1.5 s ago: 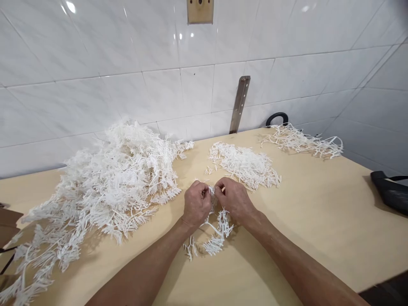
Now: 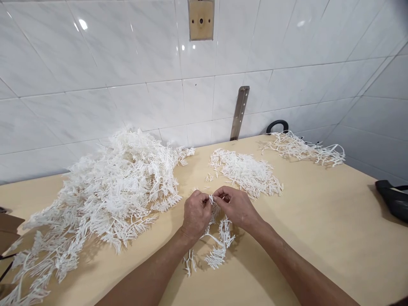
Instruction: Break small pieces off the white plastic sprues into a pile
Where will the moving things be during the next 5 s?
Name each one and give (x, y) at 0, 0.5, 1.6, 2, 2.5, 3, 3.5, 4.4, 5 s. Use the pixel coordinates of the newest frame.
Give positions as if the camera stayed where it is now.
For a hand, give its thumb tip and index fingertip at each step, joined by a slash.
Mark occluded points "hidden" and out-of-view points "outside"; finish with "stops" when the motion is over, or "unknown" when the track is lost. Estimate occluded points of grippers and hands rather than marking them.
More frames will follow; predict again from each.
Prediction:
small white plastic piece: hidden hidden hidden hidden (222, 194) (248, 176) hidden hidden hidden
left hand: (207, 201)/(211, 206) (210, 203)/(215, 210) (212, 201)/(212, 211) (213, 202)/(214, 211) (213, 202)/(217, 209) (212, 199)/(217, 201) (212, 200)/(217, 205) (212, 194)/(214, 194) (211, 194)/(213, 197)
right hand: (218, 198)/(214, 200) (227, 192)/(225, 196) (219, 196)/(213, 198) (219, 198)/(215, 198) (222, 195)/(219, 201) (246, 179)/(244, 174) (217, 197)/(214, 199) (236, 178)/(236, 182) (220, 194)/(219, 197)

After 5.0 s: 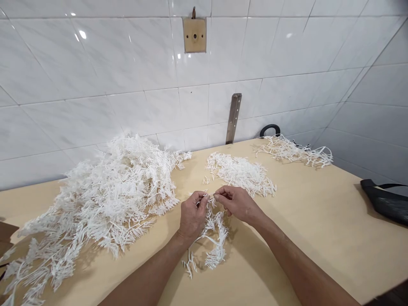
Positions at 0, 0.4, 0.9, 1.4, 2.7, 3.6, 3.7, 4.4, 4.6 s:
left hand: (207, 196)/(209, 199) (208, 201)/(212, 200) (210, 201)/(211, 201) (209, 199)/(211, 203) (211, 200)/(210, 208) (210, 198)/(211, 204) (210, 199)/(211, 203) (208, 198)/(209, 205) (208, 199)/(208, 206)

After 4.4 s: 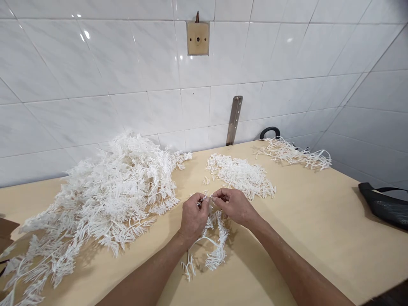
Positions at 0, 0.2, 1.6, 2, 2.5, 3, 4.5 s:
right hand: (216, 199)/(213, 202) (217, 199)/(213, 202) (216, 199)/(214, 202) (215, 201)/(215, 202) (216, 202)/(213, 206) (224, 188)/(223, 193) (215, 204)/(216, 207)

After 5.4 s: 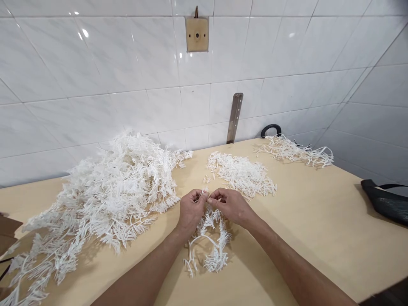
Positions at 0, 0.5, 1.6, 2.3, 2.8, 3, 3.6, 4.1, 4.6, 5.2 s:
small white plastic piece: hidden hidden hidden hidden hidden (215, 195) (233, 184) hidden hidden hidden
right hand: (209, 200)/(211, 203) (210, 199)/(211, 206) (208, 199)/(214, 205) (215, 197)/(213, 199) (215, 198)/(213, 199) (215, 196)/(212, 198) (231, 187)/(230, 186) (235, 178)/(236, 185) (211, 196)/(210, 198) (215, 198)/(213, 201)

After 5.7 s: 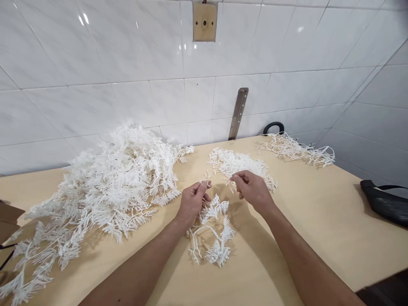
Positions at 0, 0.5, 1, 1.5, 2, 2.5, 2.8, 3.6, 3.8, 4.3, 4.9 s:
left hand: (209, 181)/(212, 187) (209, 186)/(212, 178) (219, 194)/(216, 181) (212, 187)/(210, 180) (212, 188)/(212, 179) (215, 187)/(211, 187) (216, 186)/(207, 195) (211, 182)/(202, 192) (211, 182)/(203, 193) (213, 184)/(206, 193) (217, 189)/(208, 197)
right hand: (234, 176)/(233, 180) (216, 194)/(215, 189) (214, 191)/(214, 189) (212, 190)/(215, 185) (209, 193)/(208, 188) (216, 187)/(218, 191) (217, 187)/(219, 192) (216, 187)/(220, 194) (215, 188)/(220, 195) (215, 195)/(218, 198) (218, 185)/(221, 192)

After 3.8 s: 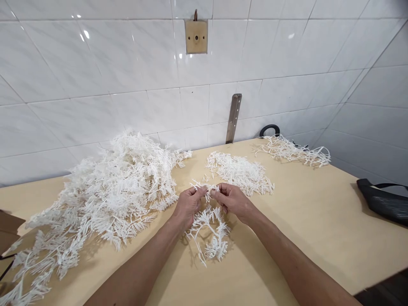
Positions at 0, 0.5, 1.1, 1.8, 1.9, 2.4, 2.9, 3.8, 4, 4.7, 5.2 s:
left hand: (208, 186)/(201, 197) (210, 187)/(204, 196) (214, 192)/(206, 201) (218, 197)/(205, 204) (217, 197)/(205, 204) (216, 194)/(202, 203) (212, 192)/(198, 201) (211, 189)/(198, 199) (211, 189)/(199, 199) (212, 193)/(207, 199) (210, 189)/(198, 198)
right hand: (212, 192)/(218, 198) (212, 199)/(216, 201) (216, 188)/(219, 196) (215, 191)/(220, 201) (215, 191)/(220, 201) (216, 194)/(216, 195) (214, 195)/(216, 199) (233, 182)/(236, 184) (223, 185)/(226, 192) (216, 195)/(216, 199) (219, 189)/(222, 191)

